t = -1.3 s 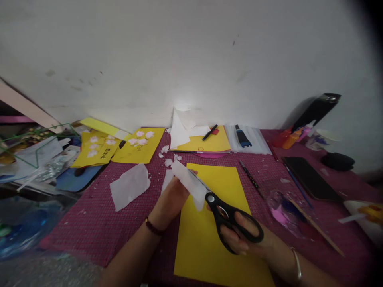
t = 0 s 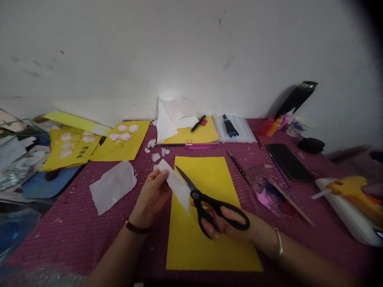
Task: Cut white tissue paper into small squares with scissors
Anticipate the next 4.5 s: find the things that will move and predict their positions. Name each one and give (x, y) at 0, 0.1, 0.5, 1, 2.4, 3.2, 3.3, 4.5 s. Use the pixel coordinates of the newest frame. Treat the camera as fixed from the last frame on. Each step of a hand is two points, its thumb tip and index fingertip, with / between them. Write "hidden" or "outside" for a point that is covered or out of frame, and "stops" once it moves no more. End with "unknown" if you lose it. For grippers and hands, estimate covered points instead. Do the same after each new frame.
black-handled scissors: (202, 200) (201, 201) (205, 197) (209, 197) (214, 175) (215, 178) (217, 178) hidden
white tissue paper piece: (175, 183) (175, 184) (186, 189) (191, 191) (139, 177) (147, 180) (148, 180) (179, 196)
left hand: (170, 171)/(169, 172) (171, 172)/(171, 173) (181, 179)/(181, 177) (184, 183)/(183, 183) (144, 164)/(136, 167) (153, 165)/(148, 171) (153, 163)/(148, 170) (186, 196)/(178, 167)
right hand: (222, 208)/(196, 212) (223, 208)/(196, 212) (223, 203)/(200, 206) (219, 201)/(210, 217) (225, 185)/(218, 173) (224, 186)/(219, 175) (224, 186)/(219, 175) (198, 192)/(194, 179)

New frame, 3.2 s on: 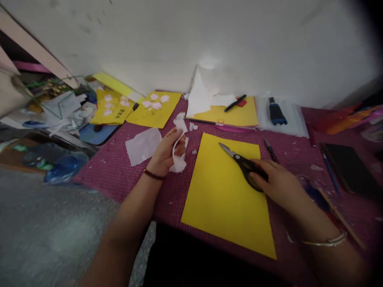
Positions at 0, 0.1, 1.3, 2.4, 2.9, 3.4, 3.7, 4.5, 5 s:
black-handled scissors: (243, 163) (245, 164) hidden (273, 177) stops
white tissue paper piece: (178, 143) (179, 145) (214, 163) (214, 165) (222, 169) (221, 179) (222, 182) (224, 193) (225, 184)
left hand: (187, 130)/(181, 136) (187, 130)/(180, 135) (224, 164)/(217, 135) (214, 169)/(208, 168) (184, 150)/(179, 150) (224, 170)/(227, 168) (225, 174)/(214, 172) (235, 182)/(227, 171) (226, 156)/(224, 157)
right hand: (254, 173)/(249, 161) (253, 173)/(249, 161) (234, 166)/(230, 153) (231, 155)/(233, 149) (230, 156)/(231, 156) (224, 168)/(230, 169) (224, 171)/(230, 172) (225, 175)/(231, 175) (226, 174)/(231, 173)

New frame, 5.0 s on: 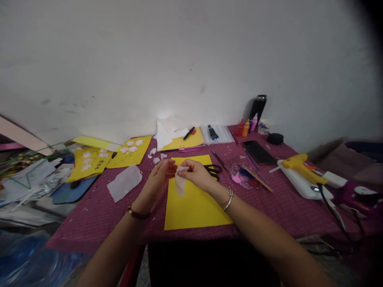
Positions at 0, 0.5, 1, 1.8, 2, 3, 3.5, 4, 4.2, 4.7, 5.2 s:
black-handled scissors: (211, 169) (196, 166) (201, 169) (176, 174) (176, 173) (174, 174) (177, 172) (181, 169) (175, 177) (169, 183) (169, 182)
white tissue paper piece: (180, 180) (166, 180) (153, 168) (149, 169) (152, 169) (157, 168) (155, 176) (154, 176) (151, 170) (155, 168) (157, 169)
left hand: (171, 162)/(175, 165) (172, 169)/(170, 169) (158, 163)/(154, 165) (151, 162)/(148, 164) (154, 163)/(153, 162) (162, 165)/(160, 168) (159, 167)/(157, 170) (157, 165)/(153, 167) (148, 160)/(147, 163) (150, 160)/(151, 162) (152, 159)/(153, 162)
right hand: (178, 174)/(182, 173) (194, 166)/(193, 165) (209, 175)/(205, 167) (182, 185)/(175, 168) (181, 184)/(175, 168) (176, 181)/(174, 172) (178, 176)/(177, 170) (183, 170)/(183, 173) (178, 181)/(179, 181) (172, 189)/(171, 187) (171, 187)/(173, 188)

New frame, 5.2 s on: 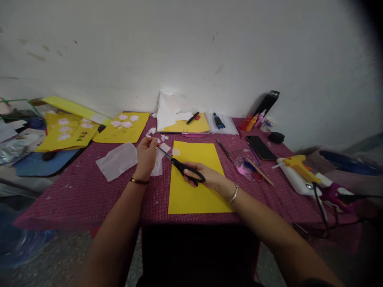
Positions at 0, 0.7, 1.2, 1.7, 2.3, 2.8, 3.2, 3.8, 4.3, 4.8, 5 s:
black-handled scissors: (180, 166) (189, 158) (188, 157) (189, 156) (185, 163) (187, 159) (187, 157) (189, 160) (187, 163) (189, 159) (191, 155)
white tissue paper piece: (162, 151) (165, 150) (166, 149) (162, 146) (168, 149) (164, 143) (167, 144) (163, 143) (167, 150) (168, 154) hidden
left hand: (156, 139)/(157, 142) (167, 150)/(162, 151) (167, 151)/(161, 150) (163, 145)/(158, 146) (169, 147)/(165, 148) (165, 142)/(163, 141) (167, 145)/(164, 143) (164, 143)/(158, 143) (170, 147)/(166, 149) (169, 146)/(166, 147) (169, 147)/(168, 142)
right hand: (183, 172)/(180, 173) (192, 162)/(190, 165) (191, 161)/(191, 165) (193, 161)/(190, 163) (188, 168)/(187, 171) (191, 162)/(189, 165) (200, 156)/(190, 163) (196, 164)/(192, 167) (189, 169)/(189, 169) (192, 163)/(190, 167) (199, 155)/(192, 162)

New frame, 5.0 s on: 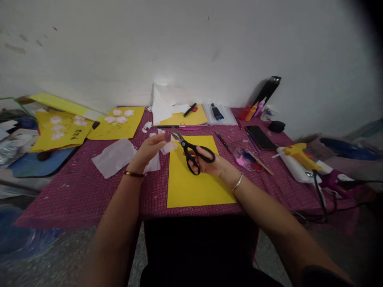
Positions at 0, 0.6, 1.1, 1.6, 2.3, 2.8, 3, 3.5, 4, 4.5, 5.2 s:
black-handled scissors: (188, 148) (187, 148) (186, 151) (185, 155) (185, 154) (185, 154) (185, 155) (187, 153) (189, 146) (186, 156) (184, 162)
white tissue paper strip: hidden (144, 165) (147, 145) (157, 136) (166, 139) (166, 140) (165, 140) (162, 151) (155, 147) (151, 144) (159, 143)
left hand: (165, 141)/(164, 136) (152, 154)/(145, 157) (151, 144)/(149, 142) (157, 139)/(154, 143) (166, 142)/(163, 144) (168, 142)/(164, 144) (168, 141)/(164, 145) (167, 144)/(164, 146) (164, 140)/(158, 145) (151, 146)/(151, 136) (160, 151)/(158, 131)
right hand: (196, 148)/(189, 155) (196, 147)/(189, 154) (192, 156)/(186, 157) (187, 164)/(180, 156) (188, 161)/(181, 157) (187, 160)/(181, 159) (186, 160)/(182, 158) (188, 157)/(184, 157) (197, 144)/(190, 153) (188, 161)/(187, 163) (187, 171)/(181, 167)

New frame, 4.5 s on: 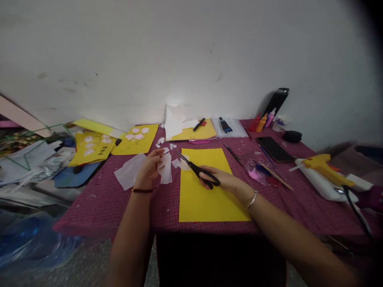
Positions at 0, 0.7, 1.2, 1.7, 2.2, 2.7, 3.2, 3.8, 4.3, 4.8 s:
black-handled scissors: (196, 170) (194, 175) (194, 174) (197, 167) (201, 159) (200, 167) (197, 172) (200, 165) (202, 160) (203, 159)
white tissue paper strip: (164, 159) (172, 157) (174, 159) (175, 163) hidden hidden hidden hidden hidden hidden
white tissue paper strip: hidden hidden hidden hidden (168, 191) (167, 170) (173, 153) (178, 151) (176, 147) hidden
left hand: (165, 160)/(164, 151) (172, 165)/(170, 147) (175, 163)/(174, 149) (175, 158)/(175, 155) (171, 178)/(169, 176) (163, 174)/(162, 178) (172, 156)/(169, 160) (181, 150)/(180, 154) (181, 150)/(180, 147) unknown
right hand: (198, 175)/(197, 176) (197, 184)/(192, 180) (195, 182)/(193, 179) (199, 172)/(199, 173) (209, 164)/(202, 166) (207, 175)/(196, 171) (200, 184)/(190, 170) (202, 171)/(196, 169) (209, 162)/(203, 167) (214, 157)/(204, 164)

